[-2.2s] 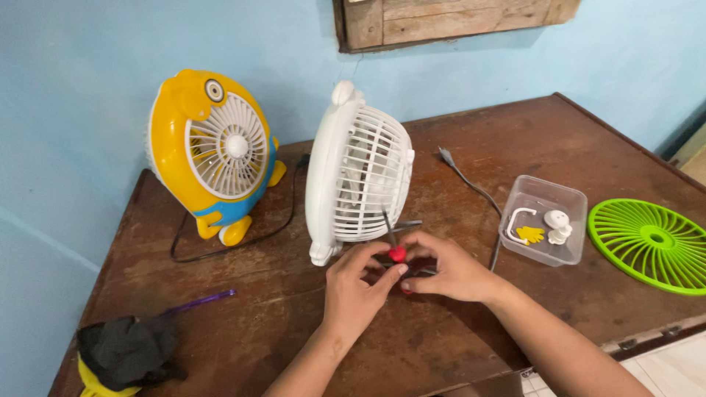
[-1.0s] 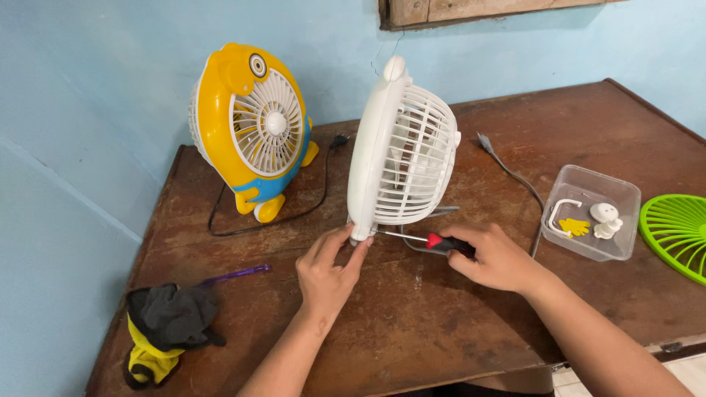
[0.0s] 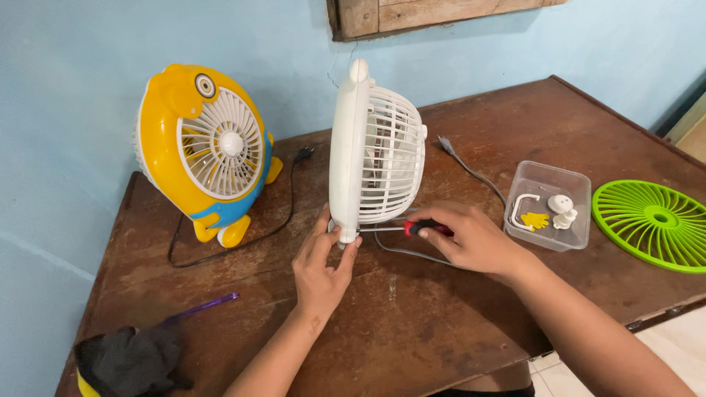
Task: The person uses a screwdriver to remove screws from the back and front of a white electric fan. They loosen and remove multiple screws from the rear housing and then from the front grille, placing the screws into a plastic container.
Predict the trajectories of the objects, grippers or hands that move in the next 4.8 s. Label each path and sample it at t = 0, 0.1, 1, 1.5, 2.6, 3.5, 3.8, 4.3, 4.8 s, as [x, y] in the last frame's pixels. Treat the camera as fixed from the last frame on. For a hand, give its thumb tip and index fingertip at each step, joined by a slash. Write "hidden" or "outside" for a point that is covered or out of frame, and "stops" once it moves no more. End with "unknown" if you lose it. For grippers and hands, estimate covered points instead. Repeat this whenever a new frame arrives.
red and black screwdriver: [409, 228] [412, 225] [422, 205] [420, 208] [421, 203] [423, 214] [418, 221] [387, 213] [391, 209]
white electric fan: [374, 152] [378, 150] [388, 135] [387, 134] [386, 136] [401, 142] [396, 143] [366, 135] [367, 136]
left hand: [356, 239]/[339, 236] [359, 236]/[342, 232] [380, 219]/[361, 215] [382, 217]/[355, 210] [377, 212]/[348, 179] [382, 215]/[355, 179] [371, 217]/[345, 182] [341, 211]/[313, 181] [347, 214]/[326, 210]
right hand: [424, 234]/[412, 218] [425, 228]/[413, 215] [430, 212]/[426, 198] [428, 217]/[428, 199] [423, 214]/[428, 199] [421, 223]/[425, 216] [418, 232]/[426, 209] [386, 219]/[386, 216] [397, 221]/[402, 203]

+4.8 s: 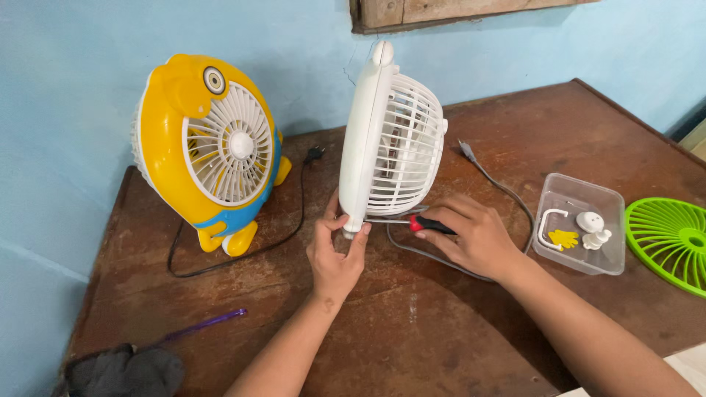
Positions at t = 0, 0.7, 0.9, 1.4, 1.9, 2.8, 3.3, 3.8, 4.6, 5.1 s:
left hand: [367, 225]/[344, 221] [368, 231]/[341, 223] [373, 232]/[350, 230] [377, 232]/[354, 230] [382, 230]/[357, 233] [377, 230]/[352, 232] [378, 230]/[348, 224] [376, 228]/[355, 236] [377, 227]/[345, 191] [374, 226]/[344, 190]
right hand: [421, 236]/[427, 217] [422, 241]/[423, 221] [429, 236]/[432, 212] [426, 231]/[431, 233] [432, 236]/[436, 216] [433, 237]/[435, 220] [429, 242]/[429, 219] [433, 234]/[433, 215] [432, 238]/[429, 217] [424, 232]/[422, 221]

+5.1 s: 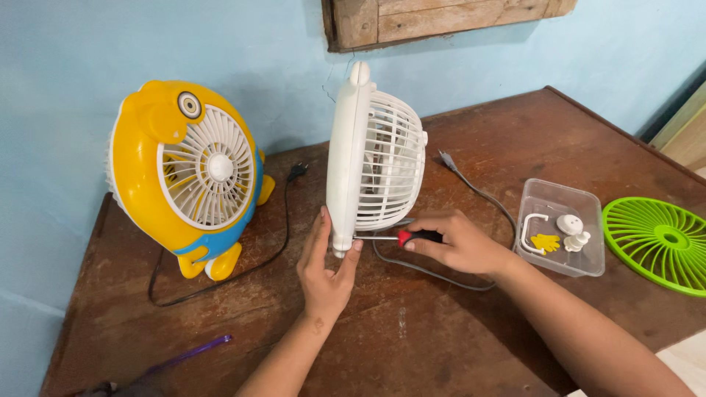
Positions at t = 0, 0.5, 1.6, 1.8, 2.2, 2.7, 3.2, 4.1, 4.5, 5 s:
left hand: [357, 244]/[325, 210] [356, 246]/[340, 239] [354, 242]/[328, 223] [353, 242]/[321, 209] [358, 247]/[328, 215] [367, 252]/[334, 218] [367, 252]/[337, 218] [369, 250]/[341, 215] [364, 250]/[342, 247] [361, 250]/[342, 251]
right hand: [408, 247]/[405, 236] [416, 250]/[416, 231] [413, 258]/[411, 228] [415, 253]/[411, 231] [415, 250]/[410, 232] [424, 257]/[422, 230] [419, 253]/[417, 243] [417, 251]/[418, 248] [422, 257]/[422, 234] [414, 249]/[411, 236]

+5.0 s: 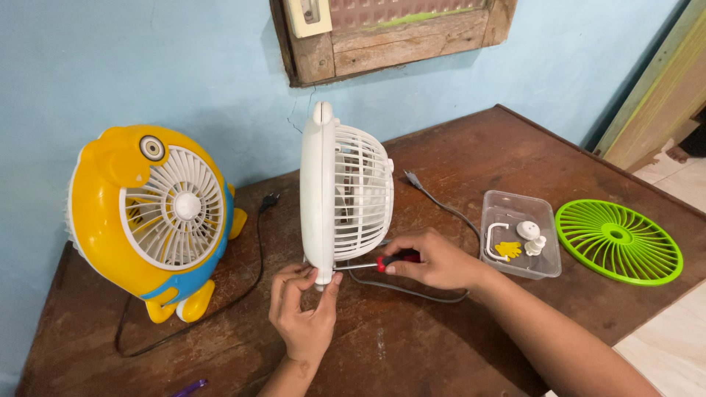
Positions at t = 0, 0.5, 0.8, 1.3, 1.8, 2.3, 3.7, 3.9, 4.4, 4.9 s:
red and black screwdriver: [382, 264] [381, 265] [381, 269] [384, 266] [385, 267] [386, 269] [385, 270] [386, 268] [390, 267] [395, 269]
left hand: [336, 278]/[317, 280] [335, 276]/[312, 284] [333, 276]/[312, 280] [337, 279]/[302, 246] [340, 279]/[309, 249] [347, 283]/[309, 259] [339, 279]/[308, 246] [338, 280]/[306, 244] [338, 279]/[308, 244] [344, 286]/[317, 242]
right hand: [387, 272]/[383, 260] [391, 279]/[384, 258] [384, 281]/[384, 265] [392, 275]/[395, 260] [392, 282]/[393, 265] [396, 283]/[397, 259] [390, 268]/[395, 282] [395, 286]/[390, 262] [394, 272]/[401, 281] [401, 285]/[397, 264]

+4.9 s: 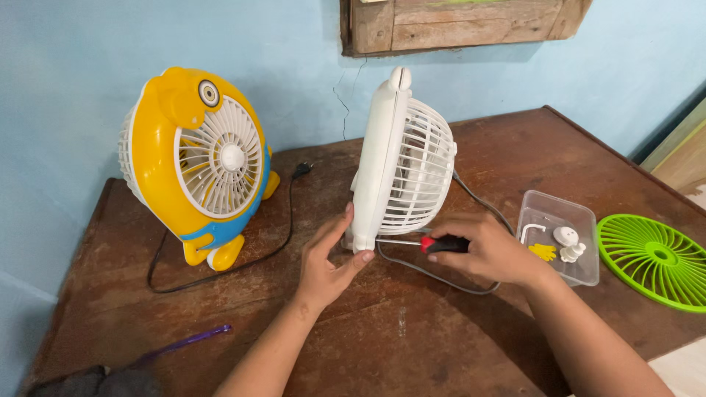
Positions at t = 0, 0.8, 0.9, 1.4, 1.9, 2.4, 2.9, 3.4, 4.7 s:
left hand: [374, 253]/[352, 206] [365, 255]/[358, 210] stops
right hand: [431, 260]/[429, 239] [441, 258]/[440, 238] [434, 254]/[432, 235] [429, 240]/[438, 256] [430, 255]/[428, 234] [431, 239]/[440, 254] [434, 253]/[432, 234] [431, 254]/[432, 259] [432, 255]/[436, 236]

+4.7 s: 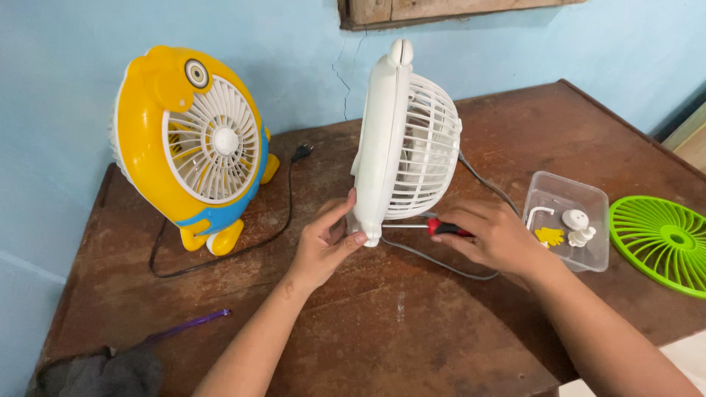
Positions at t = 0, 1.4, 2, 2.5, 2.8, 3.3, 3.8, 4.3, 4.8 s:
red and black screwdriver: [434, 226] [428, 229] [422, 229] [423, 230] [425, 229] [423, 230] [425, 233] [424, 232] [417, 239]
left hand: [365, 236]/[358, 195] [381, 233]/[360, 237] [374, 234]/[347, 200] [373, 234]/[348, 199] [374, 237]/[344, 190] [375, 237]/[346, 193] [376, 235]/[350, 231] [375, 236]/[350, 241] [363, 231]/[342, 232]
right hand: [436, 240]/[441, 220] [431, 238]/[429, 239] [432, 244]/[431, 224] [427, 237]/[424, 227] [433, 244]/[433, 224] [435, 236]/[430, 238] [433, 247]/[433, 223] [431, 241]/[429, 230] [422, 252]/[426, 230]

